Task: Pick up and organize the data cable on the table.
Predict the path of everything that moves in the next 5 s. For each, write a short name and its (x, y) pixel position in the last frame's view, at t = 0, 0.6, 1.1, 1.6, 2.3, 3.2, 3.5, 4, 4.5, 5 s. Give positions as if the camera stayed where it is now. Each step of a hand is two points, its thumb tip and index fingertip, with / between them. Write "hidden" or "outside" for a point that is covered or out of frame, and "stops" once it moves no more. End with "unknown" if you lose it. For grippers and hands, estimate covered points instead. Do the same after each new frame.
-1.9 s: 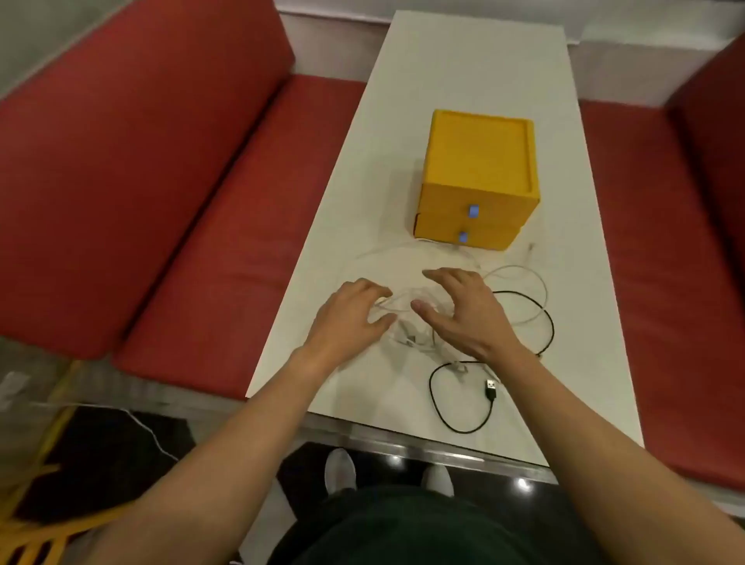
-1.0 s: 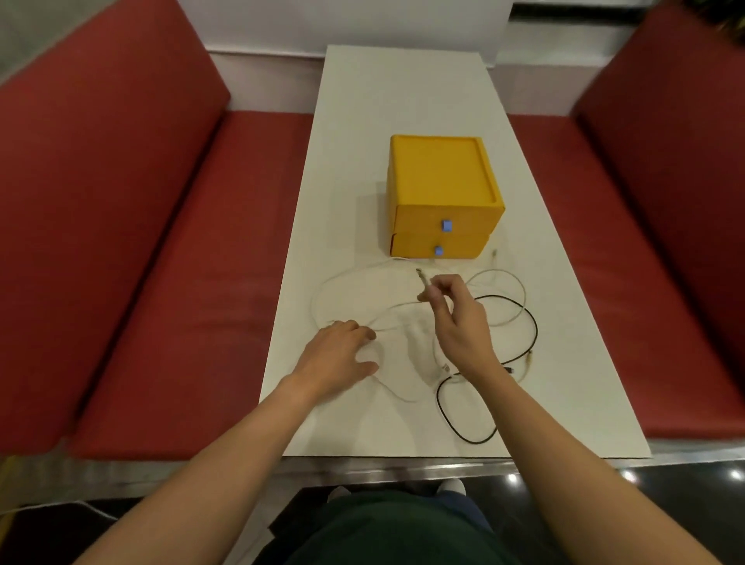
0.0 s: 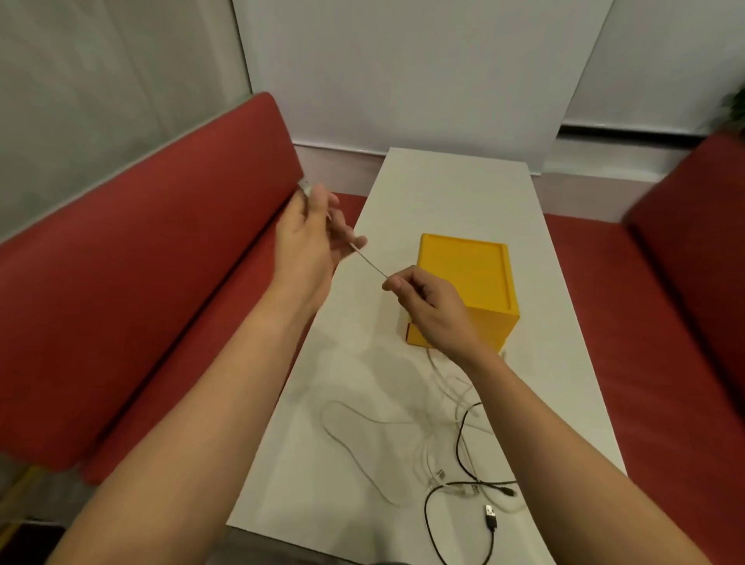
white USB cable: (428, 352) (442, 340) (412, 245) (402, 360) (424, 394) (409, 425) (400, 423) (384, 391) (384, 351) (385, 369)
white USB cable: (471, 425) (471, 425) (471, 425) (471, 425) (471, 425) (517, 471) (536, 460) (460, 476) (403, 423) (407, 423)
left hand: (322, 188)/(339, 207) (374, 241)/(378, 266) (284, 221)/(280, 245) (418, 296)/(412, 318) (393, 291)/(387, 307) (381, 320)/(391, 329) (379, 311)/(395, 322) (365, 287)/(392, 305) (359, 275)/(391, 266) (362, 277)/(393, 278)
right hand: (391, 277)/(385, 288) (373, 246)/(382, 247) (469, 243)/(474, 266) (426, 285)/(429, 290) (547, 374)/(536, 366) (465, 501)/(457, 488) (475, 466)/(458, 448) (443, 349)/(435, 335) (386, 289)/(392, 285) (381, 298)/(370, 280)

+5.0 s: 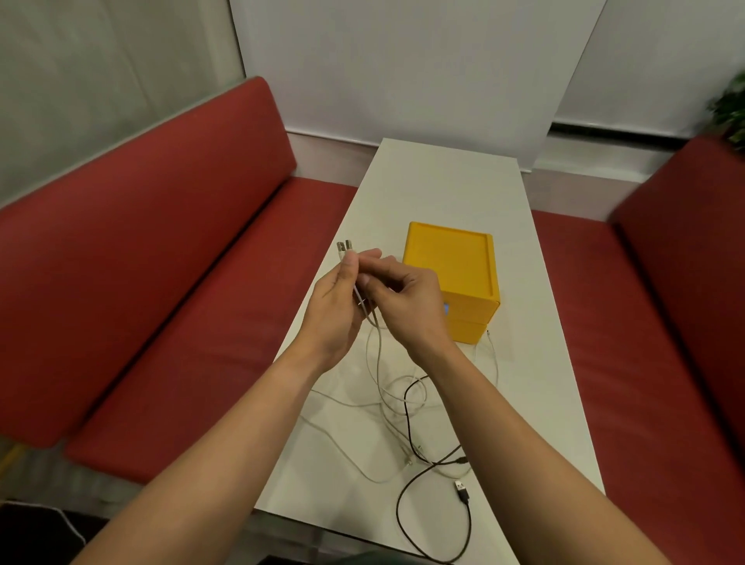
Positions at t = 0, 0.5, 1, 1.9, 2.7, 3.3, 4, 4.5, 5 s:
white USB cable: (368, 347) (376, 346) (374, 335) (358, 360) (324, 353) (331, 354) (325, 377) (330, 391) (333, 390)
white USB cable: (382, 384) (388, 382) (408, 359) (416, 340) (438, 225) (439, 292) (426, 317) (430, 322) (390, 360)
white USB cable: (317, 402) (317, 402) (317, 402) (317, 402) (317, 402) (317, 402) (317, 402) (332, 426) (358, 420)
left hand: (347, 256)/(378, 259) (352, 250)/(382, 245) (285, 212)/(310, 230) (393, 274)/(387, 293) (333, 246)/(333, 268) (305, 225)/(296, 260) (321, 258)/(315, 292) (340, 276)/(344, 308) (354, 281)/(366, 307)
right hand: (365, 277)/(355, 259) (361, 269)/(375, 253) (386, 300)/(399, 321) (409, 275)/(418, 295) (505, 244)/(497, 249) (539, 317)/(539, 316) (491, 405)/(502, 378) (409, 450)/(412, 442) (397, 331)/(409, 303)

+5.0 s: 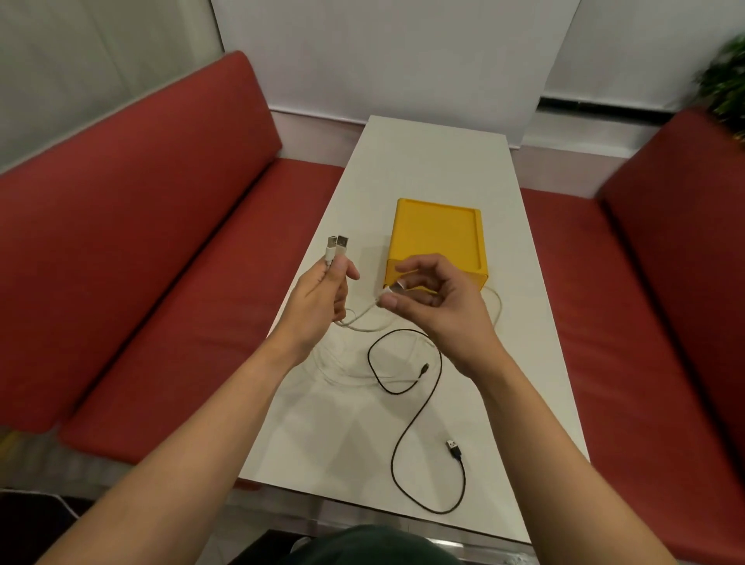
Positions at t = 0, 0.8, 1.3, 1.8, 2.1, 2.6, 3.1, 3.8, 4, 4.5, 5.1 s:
white USB cable: (324, 361) (319, 362) (315, 359) (305, 339) (310, 348) (312, 350) (301, 346) hidden hidden hidden hidden
white USB cable: (378, 328) (365, 306) hidden hidden hidden hidden hidden hidden hidden hidden hidden
white USB cable: (343, 375) (341, 381) (339, 389) (356, 375) (357, 379) (370, 364) (397, 259) (431, 276) (439, 268) (426, 305) (374, 340)
left hand: (341, 253)/(354, 279) (334, 243)/(346, 267) (328, 232)/(346, 259) (280, 196)/(289, 226) (355, 241)/(352, 268) (349, 253)/(332, 269) (325, 244)/(304, 260) (388, 295)/(355, 292) (371, 308)/(343, 315) (342, 251)/(335, 258) (346, 255)/(339, 285)
right hand: (385, 300)/(397, 272) (351, 228)/(348, 226) (342, 287)/(345, 291) (377, 288)/(383, 309) (373, 263)/(374, 280) (392, 268)/(386, 280) (446, 250)/(451, 259) (454, 250)/(445, 250) (485, 247)/(480, 244) (527, 274)/(524, 264) (468, 373)/(455, 323)

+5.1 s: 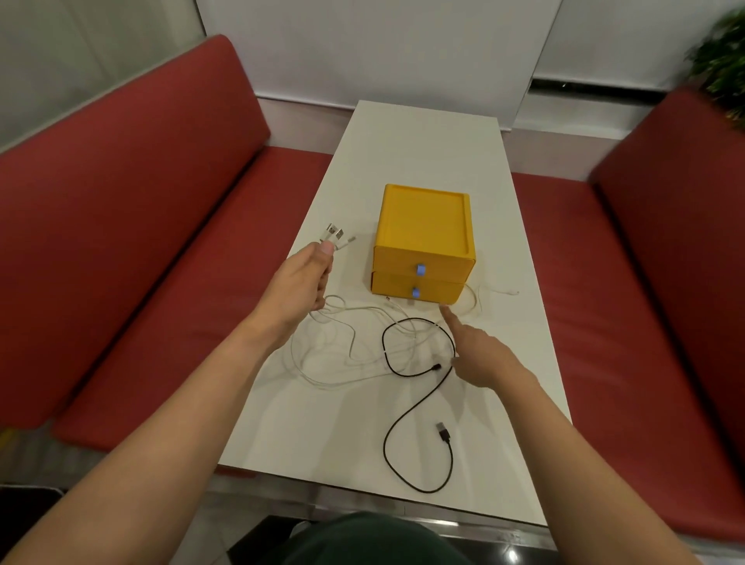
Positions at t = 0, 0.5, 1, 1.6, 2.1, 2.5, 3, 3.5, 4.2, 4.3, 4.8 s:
white USB cable: (355, 326) (357, 338) (357, 336) (348, 322) (343, 315) (341, 320) (338, 320) (339, 324) (329, 313) (330, 310) (354, 324)
black USB cable: (424, 398) (425, 398) (404, 380) (371, 333) (359, 337) (354, 338) (351, 345) (352, 348) (370, 294) (384, 290) (422, 268)
left hand: (328, 242)/(321, 272) (343, 260)/(346, 287) (342, 264)/(355, 285) (323, 230)/(347, 245) (320, 228)/(329, 256) (322, 224)/(351, 233) (321, 229)/(347, 241) (333, 236)/(347, 235) (250, 173)/(268, 183) (239, 170)/(258, 181) (278, 193)/(293, 204)
right hand: (457, 358)/(443, 309) (437, 440)/(441, 418) (421, 375)/(424, 363) (360, 230)/(363, 209) (341, 230)/(340, 203) (336, 217)/(333, 195) (332, 221)/(323, 205) (326, 219)/(332, 224) (379, 292)/(377, 288) (417, 290)/(417, 287) (526, 230)/(526, 227)

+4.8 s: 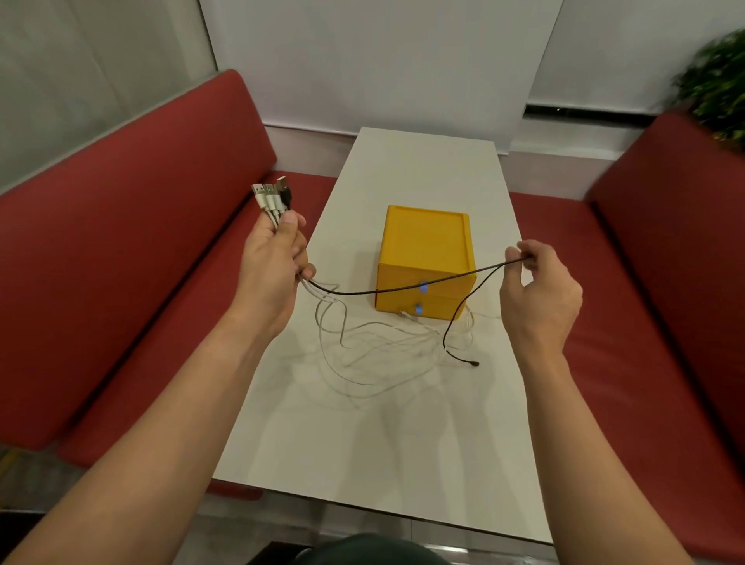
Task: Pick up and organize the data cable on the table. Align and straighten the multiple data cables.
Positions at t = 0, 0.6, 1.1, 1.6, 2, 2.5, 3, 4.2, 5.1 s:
white USB cable: (361, 338) (356, 373) (363, 286) (380, 281) (378, 338) (378, 352) (390, 394) (349, 378) (355, 390)
black USB cable: (425, 283) (391, 376) (397, 300) (391, 300) (384, 352) (400, 372) (408, 364) (378, 385) (395, 388)
left hand: (289, 215)/(303, 226) (325, 216)/(337, 230) (234, 175)/(248, 187) (218, 197)/(233, 209) (265, 221)/(273, 242) (314, 237)/(321, 256) (285, 254)/(294, 253) (327, 265)/(339, 260) (312, 270)/(314, 269)
right hand: (523, 247)/(523, 244) (299, 324)/(310, 303) (434, 312)/(448, 331) (527, 245)/(540, 269) (494, 366)/(488, 356) (347, 298)/(364, 253) (343, 309)/(340, 322) (322, 255)/(318, 243) (329, 297)/(331, 304)

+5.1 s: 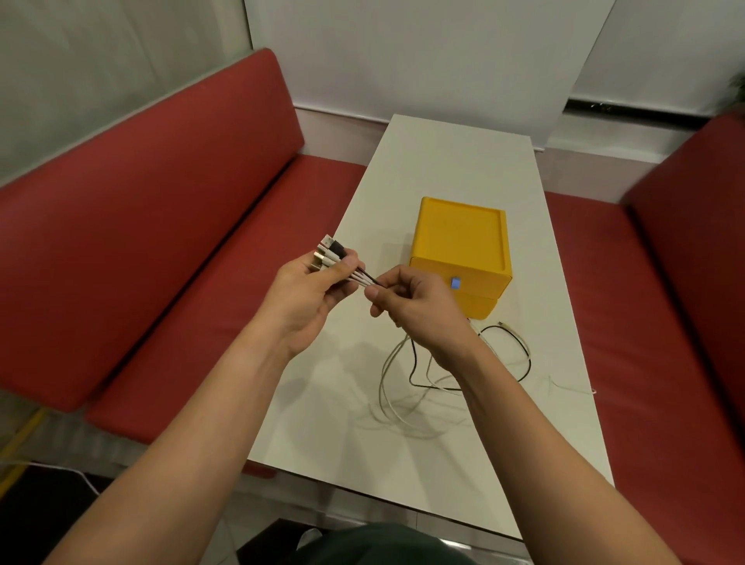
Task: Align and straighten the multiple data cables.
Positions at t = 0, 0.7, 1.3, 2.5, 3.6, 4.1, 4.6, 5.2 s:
white USB cable: (390, 384) (400, 368) (403, 368) (416, 285) (405, 286) (426, 291) (431, 291) (403, 285)
black USB cable: (431, 386) (435, 369) (437, 372) (434, 279) (435, 288) (444, 285) (446, 281) (426, 279)
left hand: (353, 259)/(355, 258) (371, 265)/(373, 276) (378, 279)/(376, 294) (367, 283)/(351, 306) (351, 269)/(344, 284) (377, 285)/(352, 305) (390, 295)/(367, 312) (343, 278)/(329, 295)
right hand: (369, 288)/(370, 295) (391, 268)/(392, 274) (390, 271)/(392, 278) (445, 241)/(468, 294) (439, 291)/(439, 298) (469, 244)/(491, 294) (486, 254)/(497, 288) (445, 274)/(456, 297)

